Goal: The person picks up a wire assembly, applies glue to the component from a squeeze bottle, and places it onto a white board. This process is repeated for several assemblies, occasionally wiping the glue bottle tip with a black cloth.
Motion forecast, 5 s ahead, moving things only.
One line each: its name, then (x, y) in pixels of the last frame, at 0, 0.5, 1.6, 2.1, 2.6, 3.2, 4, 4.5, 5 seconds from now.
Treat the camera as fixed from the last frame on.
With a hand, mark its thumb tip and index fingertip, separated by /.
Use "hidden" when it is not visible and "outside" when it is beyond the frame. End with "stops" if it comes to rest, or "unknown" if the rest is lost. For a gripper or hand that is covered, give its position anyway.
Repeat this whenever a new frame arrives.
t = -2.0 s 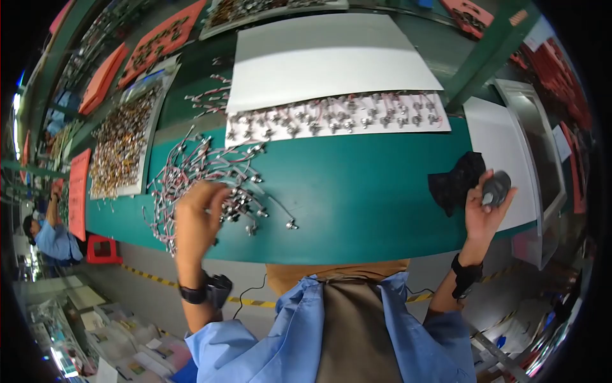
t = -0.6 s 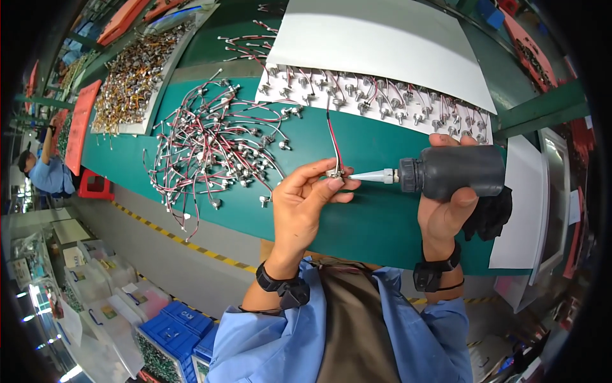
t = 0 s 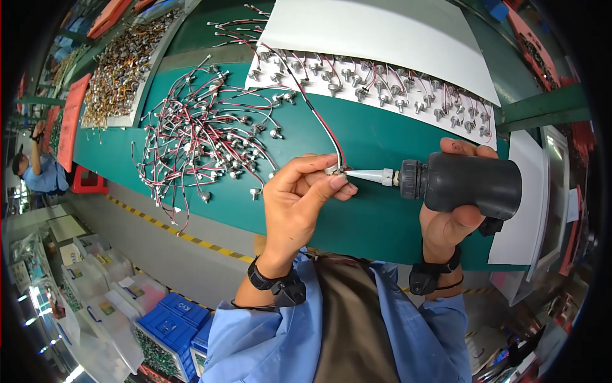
dark squeeze glue bottle: (461, 184) (461, 181) (478, 148) (492, 162) (489, 162) (486, 142) (467, 137) (435, 174) (432, 173)
metal component with red-white wires: (337, 170) (339, 172) (298, 156) (299, 24) outside outside stops
metal component with red-white wires: (290, 97) (290, 97) (290, 97) (290, 97) (290, 97) (289, 94) (242, 130) (311, 164) (314, 164)
left hand: (335, 178)/(334, 158) (339, 181)/(338, 161) (302, 166)/(305, 142) outside outside (296, 105)/(279, 95) (248, 140)/(248, 128) (314, 175)/(310, 156) (320, 174)/(315, 157)
right hand: (474, 248)/(483, 145) (472, 241)/(480, 141) (500, 162)/(489, 122) (508, 171)/(500, 151) (504, 168)/(497, 152) (512, 145)/(491, 122) (500, 147)/(473, 105) (444, 248)/(459, 131) (437, 246)/(457, 131)

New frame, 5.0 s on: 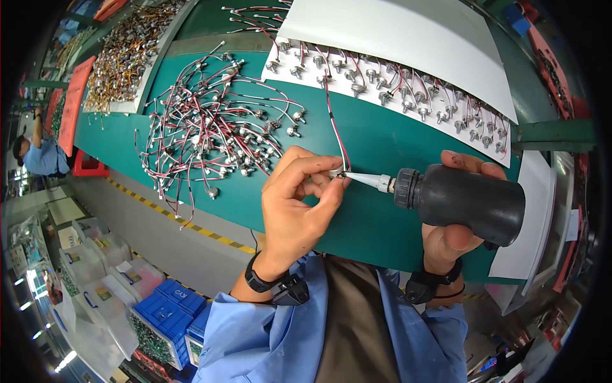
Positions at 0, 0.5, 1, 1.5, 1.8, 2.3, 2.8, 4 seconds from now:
dark squeeze glue bottle: (461, 200) (460, 198) (475, 176) (507, 170) (507, 175) (510, 173) (498, 157) (480, 145)
metal component with red-white wires: (338, 173) (338, 174) (326, 176) outside outside stops
metal component with red-white wires: (293, 131) (293, 131) (293, 131) (293, 131) hidden hidden hidden (281, 126)
metal component with red-white wires: (298, 117) (298, 117) (298, 117) (298, 117) (298, 117) (298, 117) (311, 103) (310, 105)
left hand: (341, 182)/(338, 164) (337, 185)/(336, 167) (323, 188)/(321, 167) outside outside outside (321, 112)/(313, 91) (288, 133)/(275, 125)
right hand: (457, 273)/(488, 160) (459, 272)/(490, 159) (488, 209)/(495, 135) (521, 179)/(515, 157) (522, 186)/(514, 170) (526, 183)/(519, 165) (519, 160)/(503, 137) (500, 140)/(480, 127)

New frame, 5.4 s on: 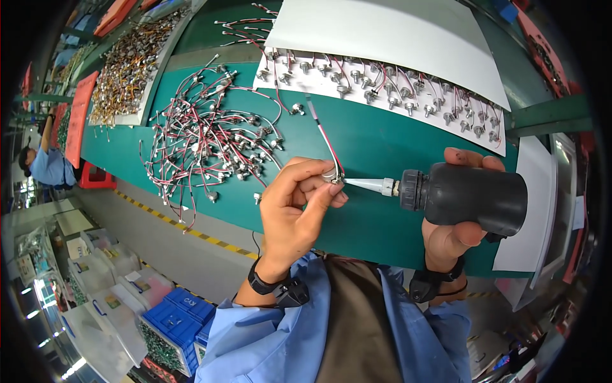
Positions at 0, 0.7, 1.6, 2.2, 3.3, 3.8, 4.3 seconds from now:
dark squeeze glue bottle: (465, 196) hidden (485, 160) (520, 165) (555, 150) (558, 148) (563, 150)
metal component with red-white wires: (336, 178) (339, 177) (316, 168) outside (457, 53) hidden hidden
left hand: (330, 186)/(330, 169) (336, 186)/(336, 169) (311, 181)/(307, 156) (370, 1)/outside (420, 85)/(421, 61) unknown

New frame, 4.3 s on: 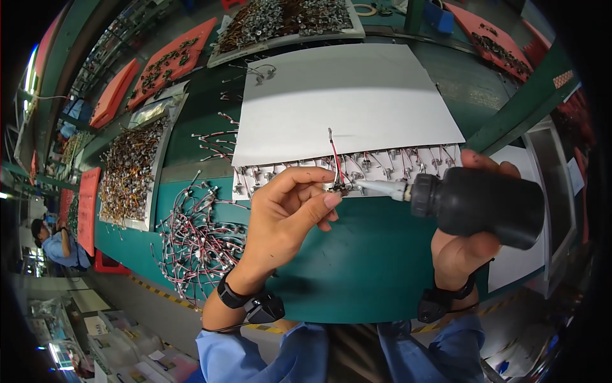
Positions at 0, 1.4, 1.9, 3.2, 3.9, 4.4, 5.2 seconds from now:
dark squeeze glue bottle: (480, 203) (492, 194) (468, 188) (448, 205) (448, 208) (431, 248) (475, 249)
metal component with red-white wires: hidden (270, 73) (259, 79) stops
metal component with red-white wires: (272, 213) (272, 213) hidden (234, 262) (254, 256) (271, 261) (321, 218)
right hand: (491, 261)/(501, 157) (510, 188)/(490, 169) (496, 183)/(466, 162) (485, 209)/(453, 170) (483, 219)/(455, 176) (457, 290)/(448, 199) (492, 304)/(498, 205)

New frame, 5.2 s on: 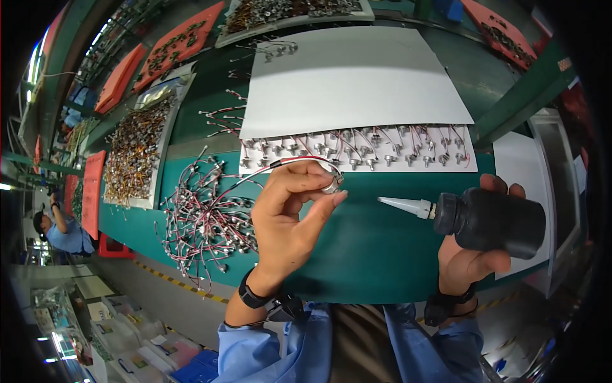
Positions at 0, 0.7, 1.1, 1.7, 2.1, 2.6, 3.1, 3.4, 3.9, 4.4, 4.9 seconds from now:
dark squeeze glue bottle: (490, 220) (472, 225) (470, 222) (486, 198) (495, 183) (488, 182) (486, 178) (455, 168) (438, 179) (421, 242) (403, 253)
metal component with red-white wires: (332, 183) (348, 201) (351, 203) (321, 189) (242, 67) (258, 69) stops
metal component with red-white wires: hidden hidden hidden hidden hidden hidden (271, 248) (272, 249) (205, 268) (304, 245) (312, 247)
left hand: (332, 198)/(325, 181) (346, 214)/(344, 199) (347, 216)/(346, 202) (321, 202)/(312, 181) (243, 68)/(241, 67) (254, 72)/(251, 73) (248, 212)/(241, 203) (285, 253)/(271, 243) (216, 266)/(214, 254) (305, 249)/(302, 232) (313, 254)/(311, 240)
right hand: (508, 280)/(511, 177) (472, 302)/(499, 192) (468, 300)/(497, 186) (496, 233)/(503, 163) (509, 193)/(508, 164) (498, 188)/(500, 163) (502, 181)/(494, 153) (476, 169)/(464, 134) (456, 179)/(444, 151) (439, 287)/(442, 195) (408, 312)/(425, 212)

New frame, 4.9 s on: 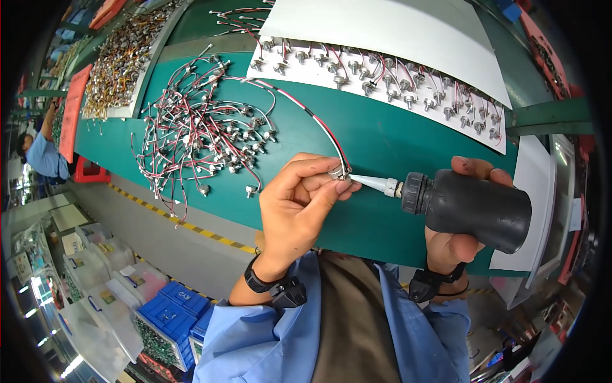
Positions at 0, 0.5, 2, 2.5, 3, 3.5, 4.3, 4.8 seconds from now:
dark squeeze glue bottle: (469, 207) (466, 204) (498, 154) (509, 147) (511, 151) (497, 140) (491, 150) (495, 170)
metal component with red-white wires: (341, 174) (341, 173) (279, 109) outside outside outside outside hidden
metal component with red-white wires: hidden hidden hidden hidden hidden (255, 150) (207, 169) (329, 162)
left hand: (335, 185)/(336, 165) (335, 185)/(338, 165) (260, 131)/(257, 112) outside outside (270, 149)/(257, 141) (200, 166)/(183, 142) (321, 168)/(320, 141)
right hand: (460, 282)/(499, 166) (459, 278)/(496, 163) (514, 176)/(513, 129) (525, 160)/(521, 137) (528, 159)/(522, 136) (520, 144)/(504, 118) (513, 161)/(499, 124) (521, 201)/(507, 133)

